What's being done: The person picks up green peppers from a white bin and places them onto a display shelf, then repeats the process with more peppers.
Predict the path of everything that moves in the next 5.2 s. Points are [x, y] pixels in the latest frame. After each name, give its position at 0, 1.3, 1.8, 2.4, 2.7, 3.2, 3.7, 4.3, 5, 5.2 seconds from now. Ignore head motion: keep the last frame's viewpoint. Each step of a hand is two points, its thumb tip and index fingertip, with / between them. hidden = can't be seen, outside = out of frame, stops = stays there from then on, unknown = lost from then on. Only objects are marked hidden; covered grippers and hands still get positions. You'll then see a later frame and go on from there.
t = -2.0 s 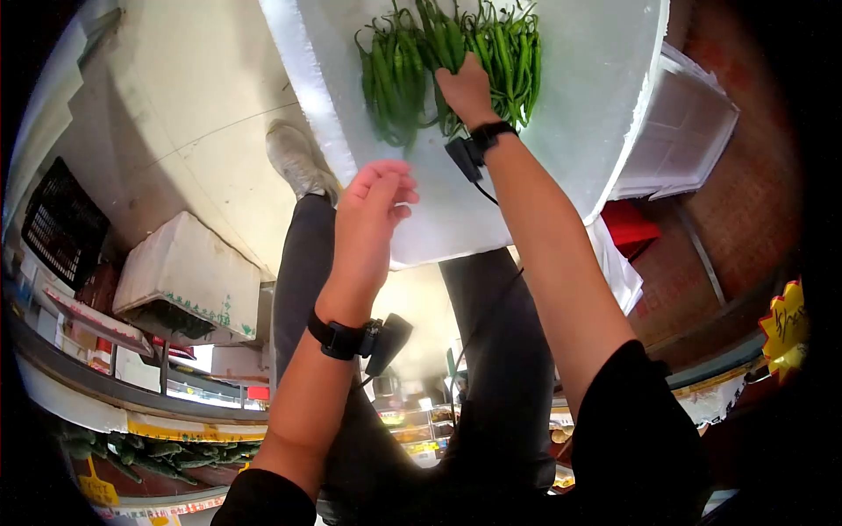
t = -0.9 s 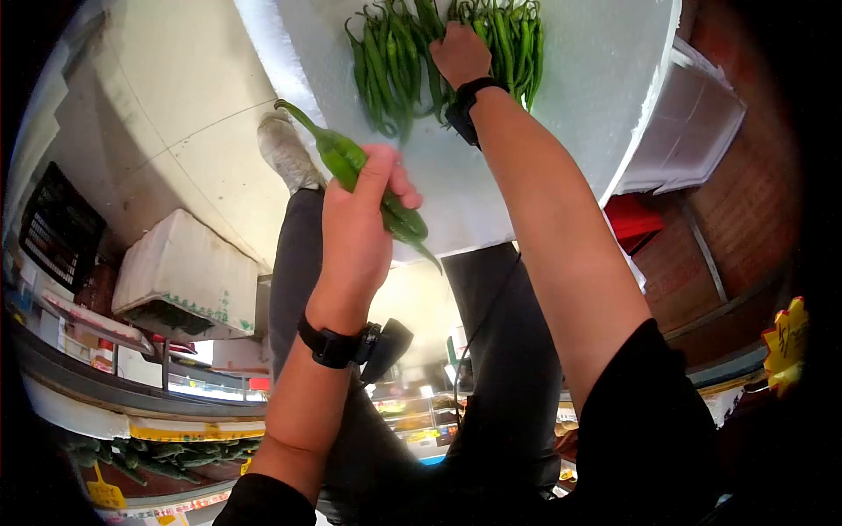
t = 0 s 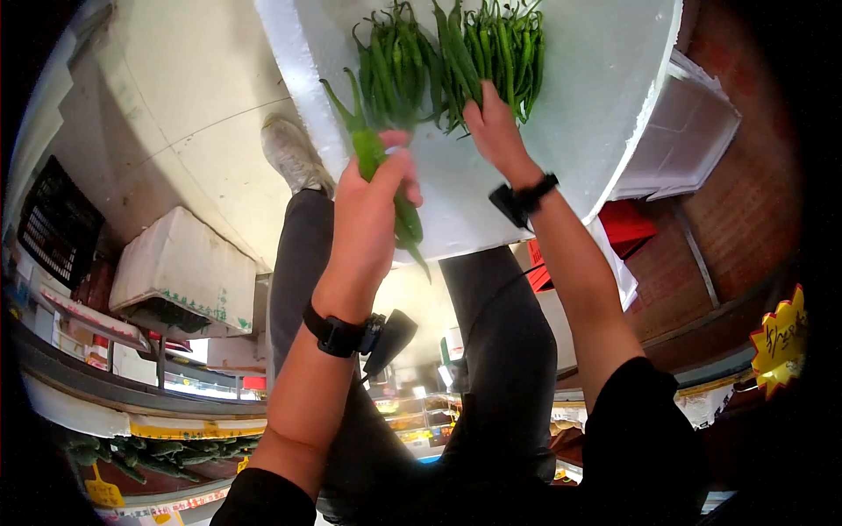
bunch of long green peppers: [382, 178] [325, 188] [331, 182] [362, 148] [337, 173] [333, 176] [335, 183] [408, 194] [377, 211] [389, 223]
left hand: [401, 151]/[402, 141] [320, 148]/[328, 131] [341, 141]/[336, 126] [415, 162]/[389, 125] [357, 146]/[335, 109] [350, 154]/[338, 115] [351, 157]/[339, 115] [442, 218]/[430, 165] [403, 208]/[399, 159] [414, 232]/[414, 178]
right hand: [467, 104]/[473, 91] [414, 70]/[443, 62] [429, 56]/[452, 44] [386, 210]/[396, 144] [431, 121]/[420, 97] [398, 70]/[422, 63] [429, 69]/[443, 60] [453, 248]/[464, 175] [439, 245]/[429, 196] [448, 248]/[427, 212]

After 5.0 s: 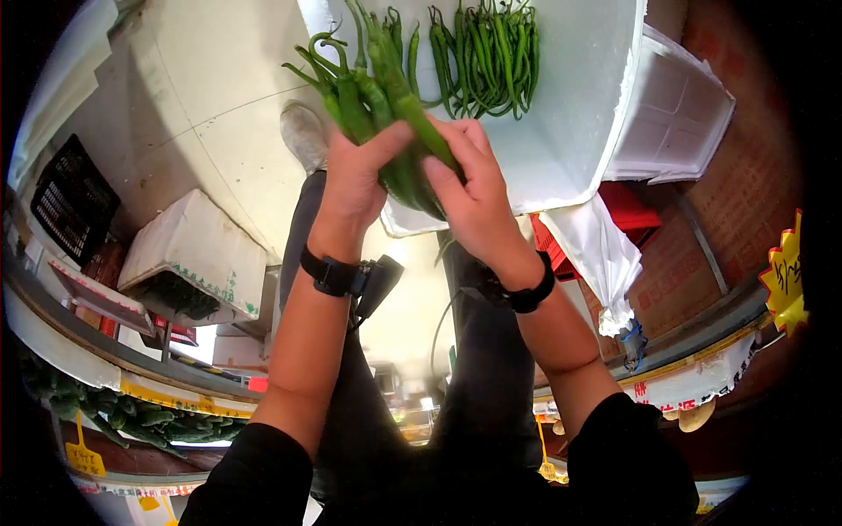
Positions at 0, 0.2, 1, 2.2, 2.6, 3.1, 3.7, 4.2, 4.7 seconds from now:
bunch of long green peppers: [382, 131] [391, 143] [306, 154] [267, 149] [268, 153] [273, 220] hidden hidden outside
handful of long green peppers: [397, 62] [397, 62] [397, 62] [397, 55] [394, 55] [513, 60] hidden outside outside
left hand: [403, 125]/[401, 96] [413, 147]/[414, 113] [303, 148]/[318, 97] [255, 147]/[275, 87] [255, 148]/[273, 88] [229, 220]/[261, 101] unknown
right hand: [435, 161]/[425, 118] [442, 159]/[424, 133] [438, 91]/[441, 92] [391, 67]/[401, 63] [379, 66]/[389, 60] [469, 69]/[467, 53] unknown

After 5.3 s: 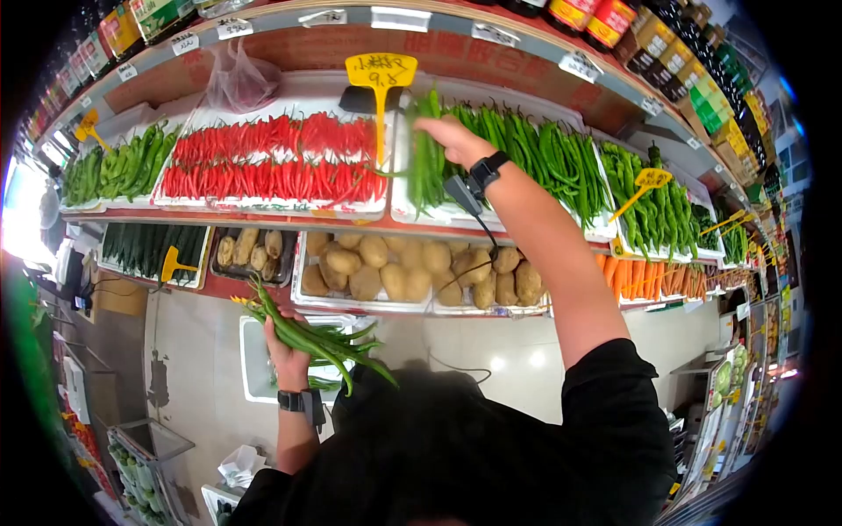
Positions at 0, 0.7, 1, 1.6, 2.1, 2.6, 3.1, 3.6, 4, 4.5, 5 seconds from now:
bunch of long green peppers: [309, 339] [294, 301] [293, 303] [290, 308] [307, 284] [397, 234] [435, 210] [407, 204] [396, 218] [399, 232] [373, 245]
handful of long green peppers: hidden hidden hidden hidden hidden hidden hidden [459, 174] [454, 181] [500, 172] [468, 146]
left hand: [268, 317]/[274, 307] [257, 274]/[266, 266] [258, 277]/[267, 267] [258, 280]/[267, 270] [277, 251]/[292, 245] [395, 218]/[404, 210] [434, 206]/[436, 191] [421, 204]/[415, 187] [402, 203]/[400, 184] [408, 218]/[410, 207] [375, 219]/[378, 209]
right hand: [414, 122]/[412, 129] [430, 121]/[447, 123] [455, 131]/[465, 136] [433, 127]/[440, 118] [357, 236]/[360, 215] [410, 263]/[418, 229] [457, 237]/[464, 213] [452, 219]/[459, 187] [466, 221]/[469, 197] [497, 206]/[493, 197] [468, 121]/[462, 128]

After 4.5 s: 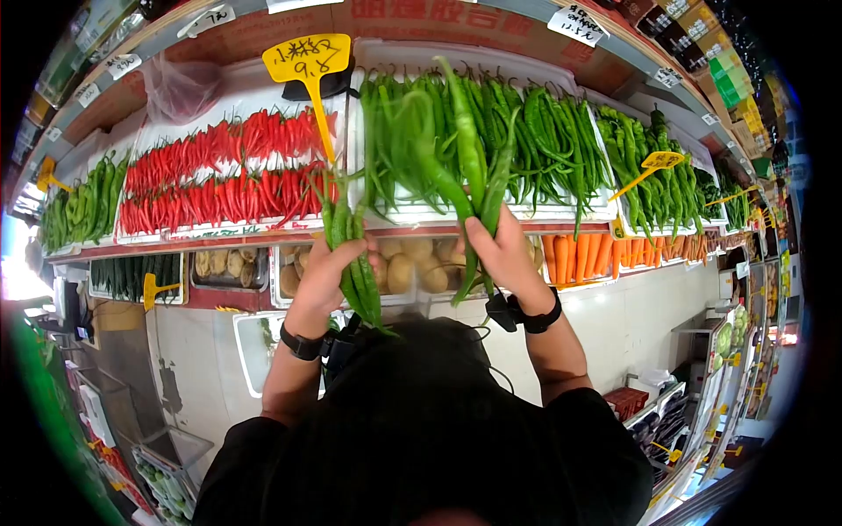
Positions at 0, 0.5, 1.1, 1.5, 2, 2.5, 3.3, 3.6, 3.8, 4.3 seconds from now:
bunch of long green peppers: [353, 260] [331, 275] [313, 280] [313, 278] [314, 280] [339, 272] [401, 232] [419, 232] [482, 190] [456, 119]
handful of long green peppers: [471, 178] [432, 140] [420, 136] [411, 138] [409, 138] [411, 130] stops
left hand: [360, 243]/[364, 225] [324, 246]/[328, 231] [295, 252]/[298, 238] [298, 253]/[301, 238] [301, 257]/[303, 243] [328, 240]/[333, 225] [406, 204]/[408, 193] [440, 222]/[434, 191] [442, 225]/[444, 197] [402, 235]/[414, 219]
right hand: [468, 222]/[464, 205] [428, 104]/[423, 112] [422, 94]/[432, 103] [411, 112]/[433, 113] [417, 109]/[439, 119] [454, 104]/[449, 96] [418, 286]/[436, 210] [427, 285]/[434, 233] [482, 245]/[482, 217] [453, 115]/[459, 116]

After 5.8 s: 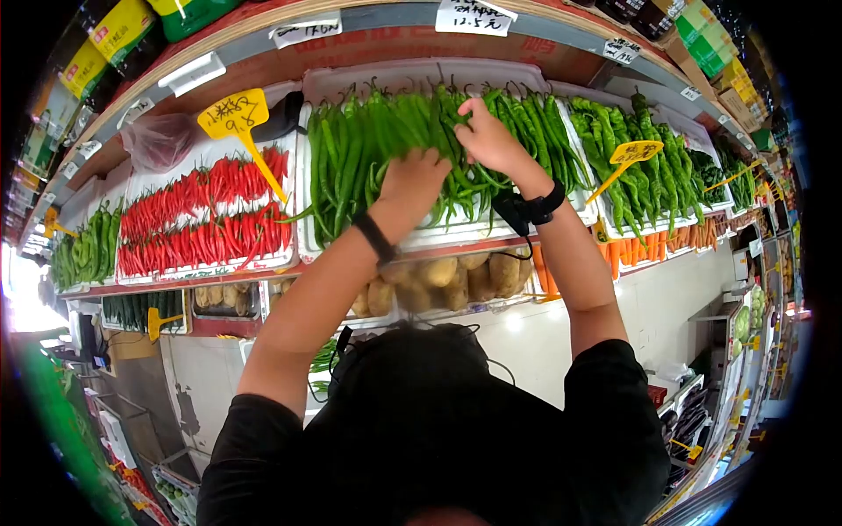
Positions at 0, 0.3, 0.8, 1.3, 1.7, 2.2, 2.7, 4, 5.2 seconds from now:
bunch of long green peppers: [428, 131] [413, 129] [405, 135] [409, 143] [393, 161] [393, 161] [393, 161] hidden hidden
left hand: [428, 181]/[439, 167] [422, 185]/[433, 168] [423, 196]/[435, 178] [416, 197]/[432, 179] [391, 258]/[403, 241] [270, 419]/[267, 401] [301, 488]/[295, 487] [311, 410]/[313, 406] [305, 409]/[306, 406]
right hand: [459, 126]/[462, 113] [438, 126]/[438, 109] [442, 134]/[438, 113] [452, 189]/[442, 176] [459, 221]/[438, 199] [385, 353]/[395, 351] [320, 453]/[320, 448] [319, 388]/[320, 382] [327, 389]/[327, 383]

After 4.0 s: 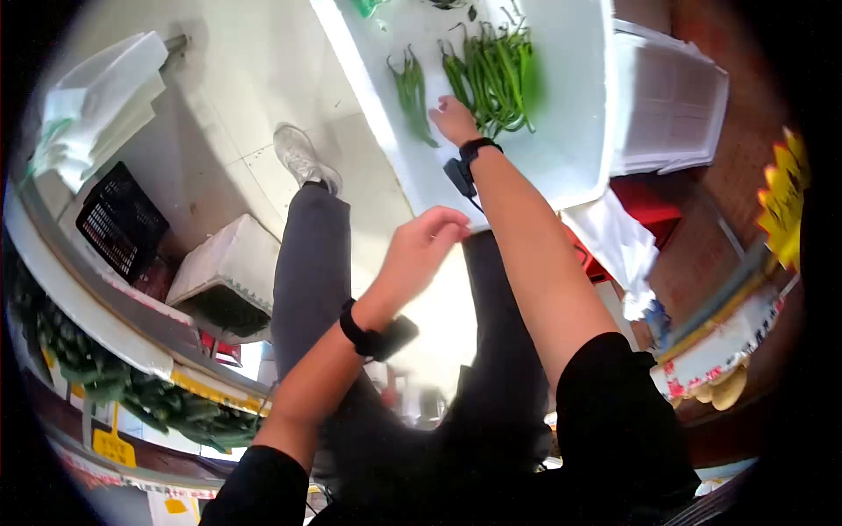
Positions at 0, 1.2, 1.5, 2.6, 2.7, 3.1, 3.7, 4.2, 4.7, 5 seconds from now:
small bunch of green peppers: [412, 95] [413, 91] [407, 87] [430, 120] [418, 132] [405, 137] [380, 133] [393, 126] [382, 132] [378, 127]
long green pepper: [457, 76] [457, 76] [457, 76] [457, 76] [457, 76] [457, 76] [457, 76] [457, 76] [454, 77] [442, 86]
left hand: [455, 229]/[464, 226] [423, 167]/[433, 163] [428, 164]/[440, 160] [425, 114]/[416, 99] [423, 117]/[432, 112] [413, 116]/[424, 114] [382, 104]/[395, 114] [407, 114]/[411, 113] [403, 118]/[395, 110] [399, 118]/[392, 112]
right hand: [431, 109]/[440, 100] [409, 101]/[418, 92] [403, 98]/[412, 93] [414, 130]/[404, 115] [409, 143]/[394, 132] [413, 139]/[411, 118] [422, 133]/[431, 129] [409, 136]/[405, 105] [452, 94]/[462, 82] [448, 96]/[456, 90]

